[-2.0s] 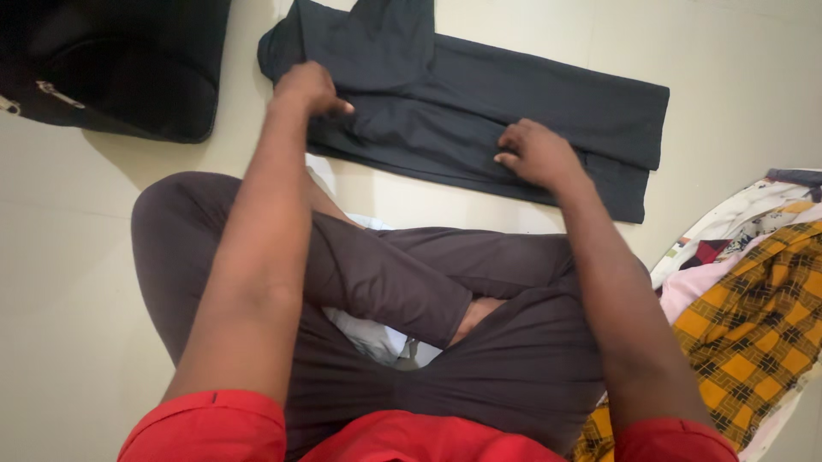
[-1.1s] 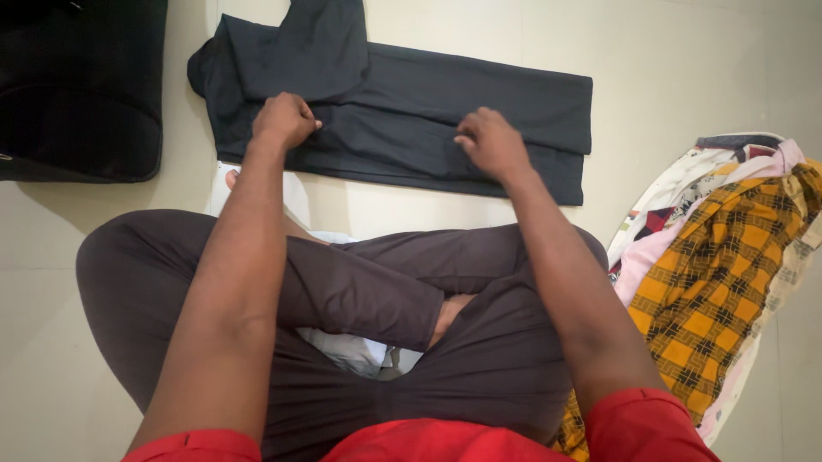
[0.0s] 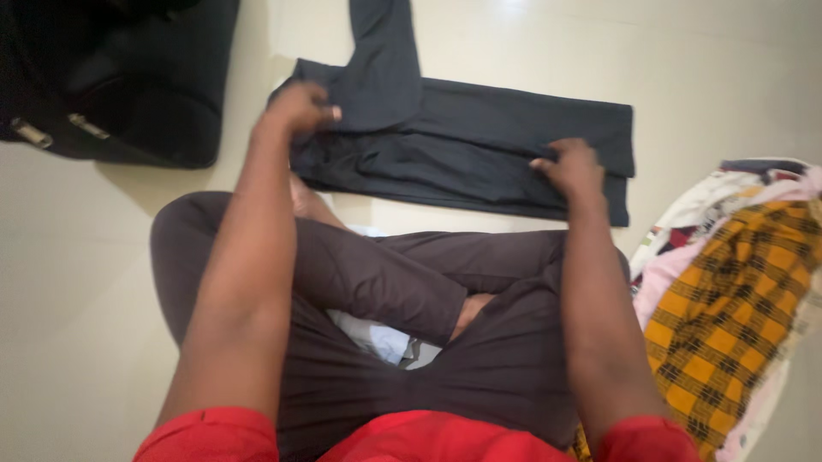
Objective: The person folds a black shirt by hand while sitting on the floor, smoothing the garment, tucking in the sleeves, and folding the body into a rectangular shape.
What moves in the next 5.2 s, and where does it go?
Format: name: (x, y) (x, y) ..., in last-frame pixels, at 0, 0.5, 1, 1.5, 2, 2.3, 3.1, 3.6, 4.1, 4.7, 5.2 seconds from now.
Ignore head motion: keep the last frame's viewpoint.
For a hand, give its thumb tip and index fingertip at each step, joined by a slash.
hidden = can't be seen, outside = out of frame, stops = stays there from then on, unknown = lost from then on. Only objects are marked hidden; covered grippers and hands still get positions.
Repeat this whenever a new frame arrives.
black long-sleeved shirt: (456, 141) (461, 142) (441, 134) (439, 141) (448, 122) (464, 127) (460, 125) (439, 125) (446, 121) (444, 116) (456, 115)
left hand: (339, 116)/(322, 93) (317, 124)/(315, 116) (333, 131)/(326, 87) (307, 57)/(307, 58) (362, 116)/(353, 108) (365, 152)/(359, 139) (336, 121)/(321, 118) (314, 154)/(301, 140) (331, 122)/(316, 103) (396, 137)/(371, 130) (427, 147)/(422, 101)
right hand: (532, 166)/(553, 146) (408, 154)/(410, 147) (540, 150)/(543, 140) (592, 100)/(591, 97) (585, 163)/(590, 140) (583, 181)/(589, 170) (595, 160)/(605, 150) (602, 143)/(608, 138) (600, 120)/(607, 119) (579, 120)/(584, 111) (574, 160)/(600, 132)

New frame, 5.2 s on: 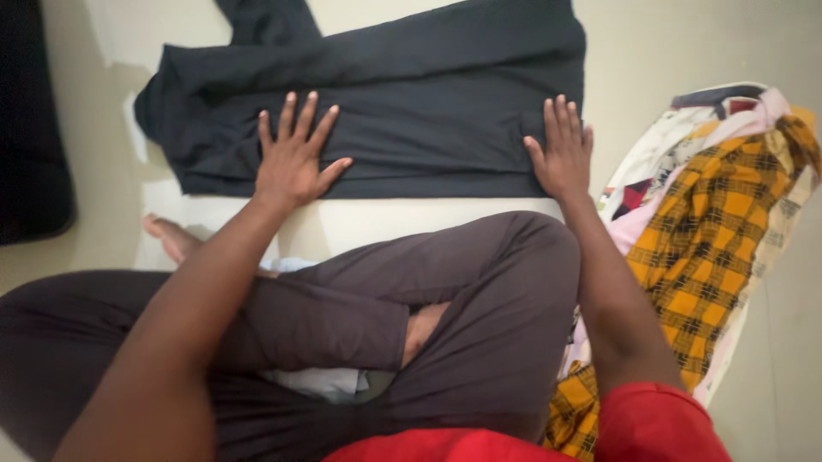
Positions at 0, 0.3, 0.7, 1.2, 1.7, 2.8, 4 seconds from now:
black long-sleeved shirt: (379, 113) (388, 115) (392, 130) (394, 147) (373, 143) (370, 149) (375, 150)
left hand: (350, 162)/(332, 106) (353, 165)/(336, 110) (351, 179)/(325, 120) (295, 198)/(220, 163) (246, 143)/(197, 121) (201, 117)/(205, 103) (237, 126)/(239, 123)
right hand: (525, 140)/(550, 101) (499, 146)/(527, 124) (487, 174)/(515, 161) (453, 198)/(477, 190) (527, 88)/(535, 96) (582, 121)/(575, 115) (442, 145)/(447, 135)

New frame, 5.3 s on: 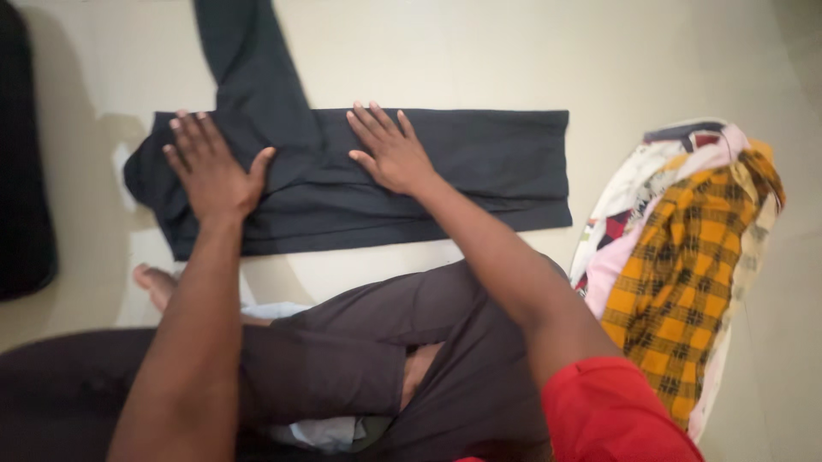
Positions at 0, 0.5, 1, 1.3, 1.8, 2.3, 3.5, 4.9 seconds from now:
black long-sleeved shirt: (360, 177) (349, 170) (363, 173) (374, 190) (375, 210) (366, 201) (370, 226) (368, 228)
left hand: (269, 151)/(195, 118) (273, 141)/(200, 113) (271, 148)/(196, 120) (284, 171)/(211, 143) (279, 215)/(205, 179) (273, 97)/(200, 60) (275, 291)/(260, 262) (103, 205)/(6, 221)
right hand: (355, 158)/(354, 116) (512, 113)/(529, 80) (513, 136)/(537, 100) (493, 126)/(525, 103) (379, 242)/(389, 196) (351, 214)/(359, 177) (433, 155)/(424, 148) (476, 169)/(449, 139)

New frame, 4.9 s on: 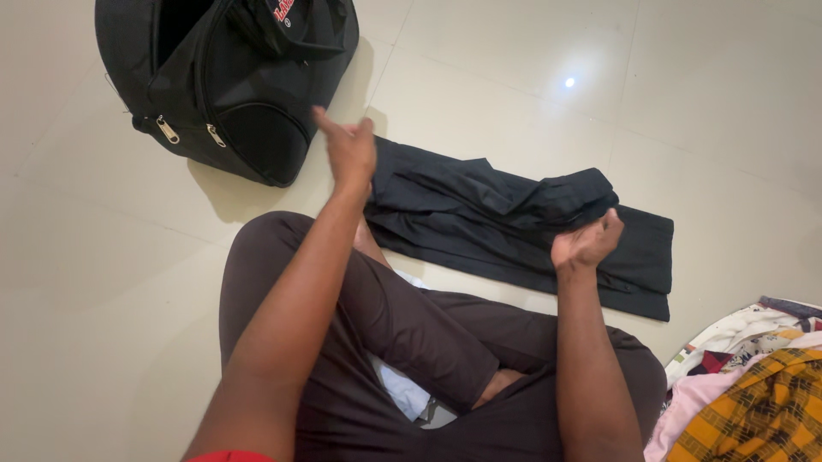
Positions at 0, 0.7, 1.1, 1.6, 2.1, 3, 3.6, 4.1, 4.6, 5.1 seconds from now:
black long-sleeved shirt: (501, 225) (515, 222) (505, 219) (487, 218) (507, 216) (500, 209) (491, 207) (485, 205) (489, 201) (480, 204)
left hand: (372, 122)/(314, 108) (451, 231)/(448, 200) (437, 237)/(436, 203) (425, 206)/(429, 158) (425, 189)/(431, 157) (412, 196)/(425, 156) (415, 164)/(421, 160) (438, 201)/(435, 180) (431, 164)/(430, 159) (424, 216)/(450, 165)
right hand: (612, 211)/(597, 184) (566, 205)/(580, 188) (581, 217)/(590, 204) (614, 251)/(593, 229) (643, 226)/(643, 217) (473, 266)/(464, 260) (610, 236)/(616, 226) (606, 236)/(614, 219) (645, 215)/(649, 209) (608, 239)/(610, 232)

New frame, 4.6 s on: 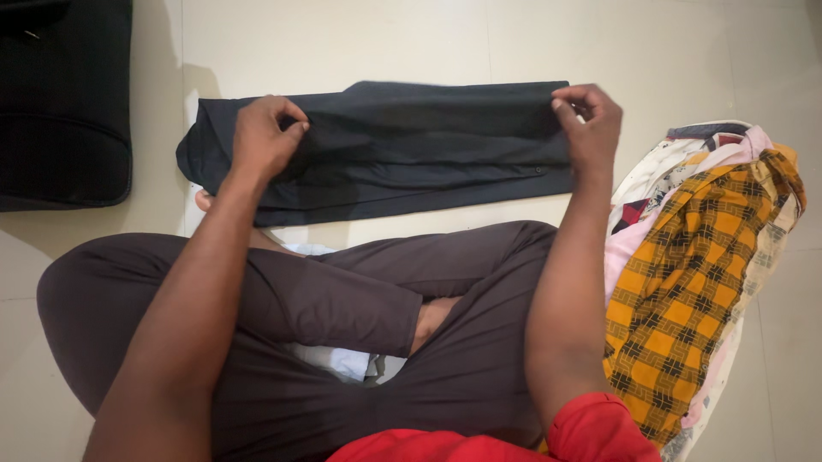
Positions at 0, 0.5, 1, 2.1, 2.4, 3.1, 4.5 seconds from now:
left hand: (301, 127)/(298, 122) (322, 189)/(325, 121) (313, 137)/(313, 126) (296, 140)/(283, 132) (283, 114)/(276, 116) (280, 134)/(259, 109) (336, 111)/(315, 87)
right hand: (557, 104)/(559, 96) (531, 141)/(532, 132) (513, 165)/(517, 131) (518, 127)/(532, 114) (536, 107)/(545, 93) (555, 89)/(569, 63) (543, 106)/(556, 94)

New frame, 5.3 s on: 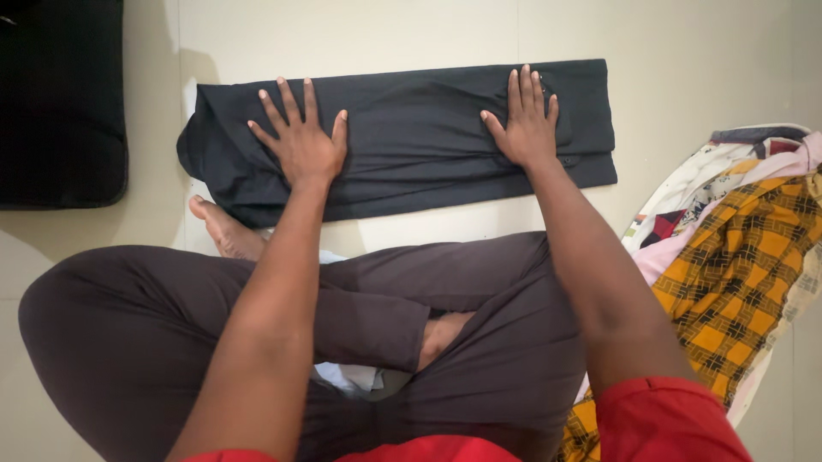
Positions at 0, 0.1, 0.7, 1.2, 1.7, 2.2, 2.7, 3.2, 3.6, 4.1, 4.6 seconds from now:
black long-sleeved shirt: (401, 142) (397, 141) (407, 135) (406, 129) (410, 133) (406, 127) (396, 129) (399, 128) (392, 131) (399, 124) (400, 128)
left hand: (342, 111)/(303, 78) (342, 108)/(305, 74) (348, 93)/(313, 53) (284, 94)/(244, 57) (354, 115)/(323, 70) (329, 118)/(295, 75) (330, 118)/(294, 75) (328, 118)/(293, 76) stops
right hand: (484, 112)/(518, 70) (479, 107)/(515, 66) (479, 135)/(487, 87) (476, 128)/(485, 82) (483, 131)/(490, 87) (390, 131)/(398, 80) (523, 119)/(543, 77) (525, 116)/(541, 80) (585, 98)/(614, 77) (529, 124)/(544, 87) (510, 130)/(553, 90)

